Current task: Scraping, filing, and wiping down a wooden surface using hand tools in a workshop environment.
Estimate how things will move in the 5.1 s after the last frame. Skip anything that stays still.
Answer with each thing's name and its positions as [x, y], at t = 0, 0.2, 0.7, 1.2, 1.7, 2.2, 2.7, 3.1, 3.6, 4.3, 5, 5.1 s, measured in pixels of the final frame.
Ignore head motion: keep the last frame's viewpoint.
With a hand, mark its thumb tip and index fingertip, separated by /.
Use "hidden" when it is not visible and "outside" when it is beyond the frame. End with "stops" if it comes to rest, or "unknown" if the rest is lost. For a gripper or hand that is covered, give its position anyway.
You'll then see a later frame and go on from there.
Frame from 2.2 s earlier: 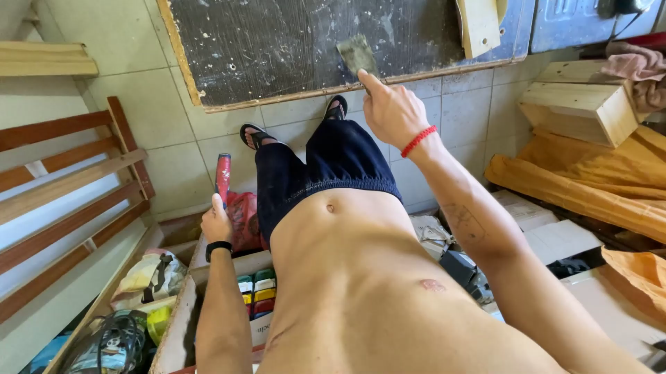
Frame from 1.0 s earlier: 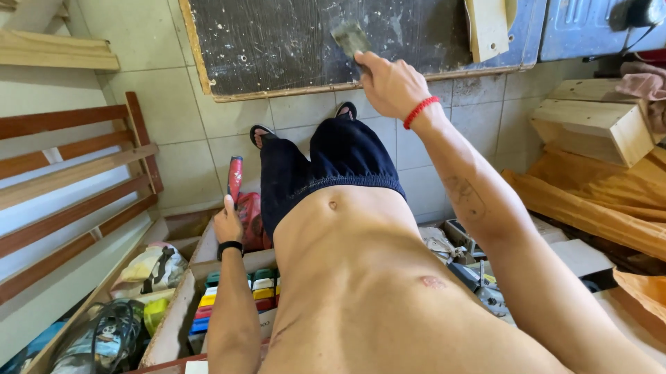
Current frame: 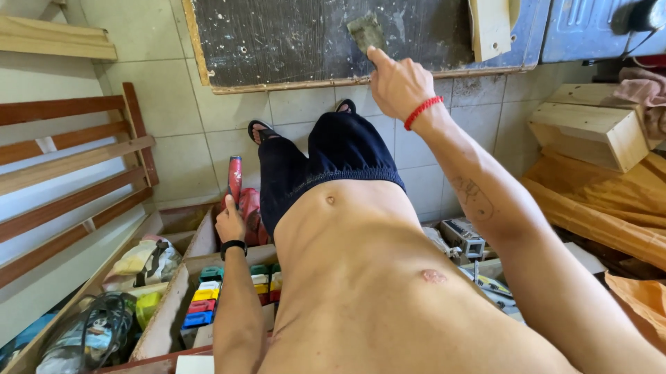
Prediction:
wooden-handled putty knife: [373, 49] [370, 43] [370, 48] [416, 76] [422, 54] [429, 67] [427, 56] [429, 60] [427, 53] [420, 53] [415, 66] [411, 56]
red-handled chisel: [233, 193] [232, 191] [230, 188] [228, 190] [238, 173] [251, 178] [249, 170] [245, 172] [245, 170] [237, 171] [240, 166] [242, 166]
left hand: [227, 197]/[245, 218] [226, 194]/[241, 215] [223, 192]/[238, 214] [224, 191]/[238, 211] [231, 176]/[244, 197] [245, 180]/[246, 209] [243, 172]/[250, 195] [240, 173]/[244, 193] [241, 172]/[244, 192] [232, 173]/[238, 198] [234, 169]/[241, 194] [236, 168]/[243, 195]
right hand: [379, 69]/[373, 53] [377, 66]/[370, 48] [377, 70]/[369, 52] [423, 107]/[416, 80] [425, 74]/[420, 55] [435, 80]/[427, 71] [436, 71]/[426, 66] [438, 75]/[426, 70] [433, 71]/[425, 62] [422, 83]/[422, 60] [423, 91]/[416, 71] [420, 82]/[412, 59]

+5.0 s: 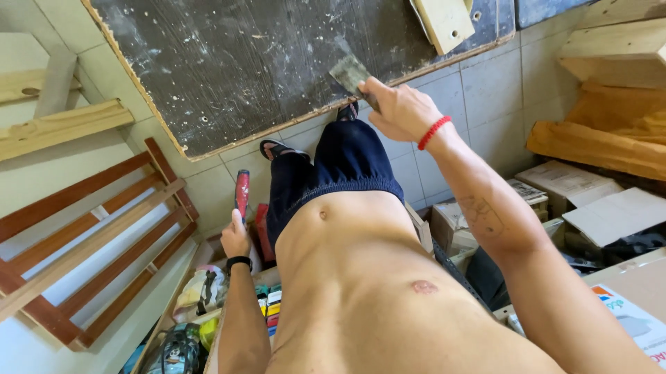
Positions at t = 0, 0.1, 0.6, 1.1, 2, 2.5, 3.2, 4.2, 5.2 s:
wooden-handled putty knife: [362, 86] [355, 78] [362, 79] [351, 56] [217, 141] [208, 151] [203, 134] [299, 145] [429, 87]
red-handled chisel: [240, 207] [242, 207] [243, 207] [247, 212] [249, 240] [217, 236] [209, 221] [212, 205] [296, 151]
left hand: [234, 212]/[249, 230] [236, 211]/[251, 231] [239, 210]/[250, 225] [243, 215]/[254, 230] [244, 244]/[266, 254] [210, 242]/[232, 249] [203, 224]/[221, 238] [204, 208]/[228, 223] [296, 149]/[292, 175]
right hand: [376, 110]/[366, 89] [370, 102]/[358, 79] [375, 110]/[367, 91] [360, 91]/[356, 69] [242, 160]/[233, 145] [227, 168]/[225, 155] [215, 157]/[215, 143] [311, 174]/[304, 142] [437, 117]/[435, 94]

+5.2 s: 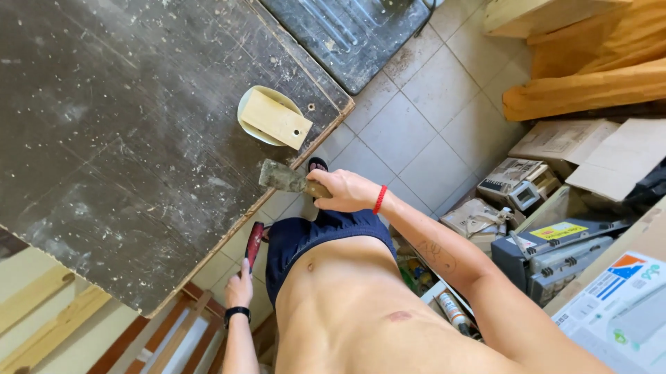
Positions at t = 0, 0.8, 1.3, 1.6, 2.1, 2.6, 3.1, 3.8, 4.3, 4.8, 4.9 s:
wooden-handled putty knife: [300, 183] [312, 208] [299, 201] [284, 209] [282, 202] [281, 202] [283, 208] [275, 198] [279, 202] stops
red-handled chisel: [249, 259] [246, 268] [228, 300] [229, 305] [217, 298] [218, 296] [214, 298] stops
left hand: [245, 260]/[255, 279] [240, 271]/[246, 292] [222, 303]/[232, 320] [223, 311]/[238, 324] [210, 304]/[222, 316] [212, 301]/[222, 312] [208, 302]/[223, 315] [209, 299]/[219, 313] [210, 303]/[219, 318] stops
right hand: [318, 203]/[311, 183] [316, 224]/[319, 216] [302, 216]/[308, 206] [280, 216]/[286, 215] [276, 205]/[283, 209] [273, 203]/[281, 208] [275, 209]/[283, 214] [268, 201]/[275, 205] [272, 206]/[278, 210] stops

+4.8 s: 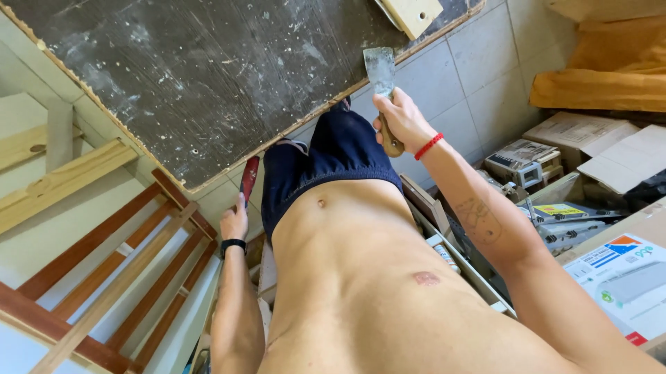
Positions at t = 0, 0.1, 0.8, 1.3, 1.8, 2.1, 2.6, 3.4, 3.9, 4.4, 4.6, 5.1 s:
wooden-handled putty knife: [384, 96] [384, 94] [398, 81] [400, 77] [398, 78] [402, 82] [392, 79] [386, 75] [388, 72] [392, 71] [403, 78] [396, 77]
left hand: [246, 188]/[241, 212] [247, 191]/[242, 214] [240, 193]/[251, 212] [252, 198]/[260, 217] [249, 194]/[258, 211] [246, 194]/[253, 214] [243, 200]/[257, 216] [241, 194]/[254, 211] [241, 202]/[253, 220] stops
right hand: [376, 97]/[378, 106] [375, 98]/[378, 107] [395, 89]/[399, 100] [392, 81]/[410, 94] [393, 83]/[406, 97] [397, 86]/[408, 100] [385, 82]/[403, 99] [379, 77]/[396, 99] [379, 75]/[399, 97] [387, 74]/[397, 96] [394, 82]/[411, 100] [388, 85]/[407, 101]

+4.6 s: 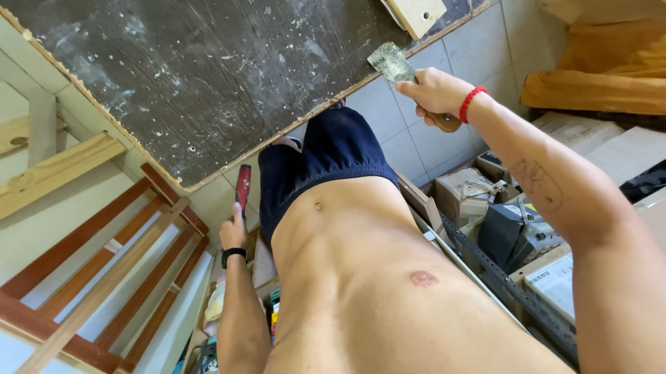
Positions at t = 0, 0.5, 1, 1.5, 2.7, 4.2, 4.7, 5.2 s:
wooden-handled putty knife: [407, 79] [400, 78] [387, 74] [389, 82] [388, 84] hidden hidden hidden
red-handled chisel: [240, 201] [240, 195] [236, 196] [242, 197] [243, 195] [270, 217] [310, 162] [398, 95]
left hand: [235, 204]/[246, 222] [234, 199]/[245, 218] [231, 201]/[244, 218] [237, 200]/[247, 217] [239, 197]/[245, 213] [266, 220]/[269, 229] [339, 155]/[314, 168] [445, 112]/[416, 111]
right hand: [398, 84]/[414, 101] [392, 86]/[410, 103] [378, 78]/[398, 94] [381, 87]/[400, 105] [383, 92]/[398, 106] unknown

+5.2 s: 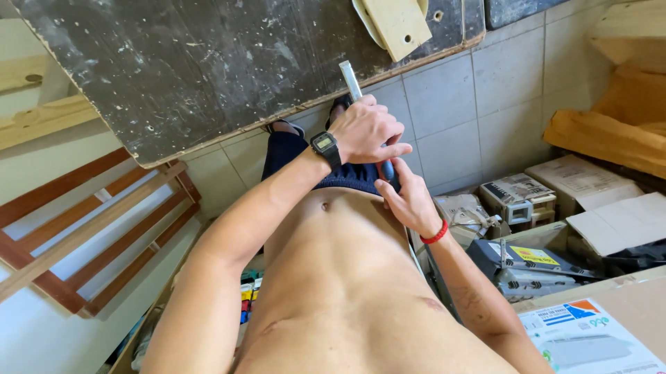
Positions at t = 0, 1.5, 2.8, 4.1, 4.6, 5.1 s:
red-handled chisel: [369, 121] [366, 116] [367, 107] [367, 107] [367, 114] [366, 106]
left hand: [410, 150]/[384, 141] [402, 141]/[382, 139] [394, 132]/[386, 140] [393, 128]/[384, 136] stops
right hand: [379, 184]/[381, 167] [376, 173]/[380, 164] [381, 165]/[385, 161] [381, 161]/[387, 169] [383, 156]/[389, 168] [381, 155]/[386, 171]

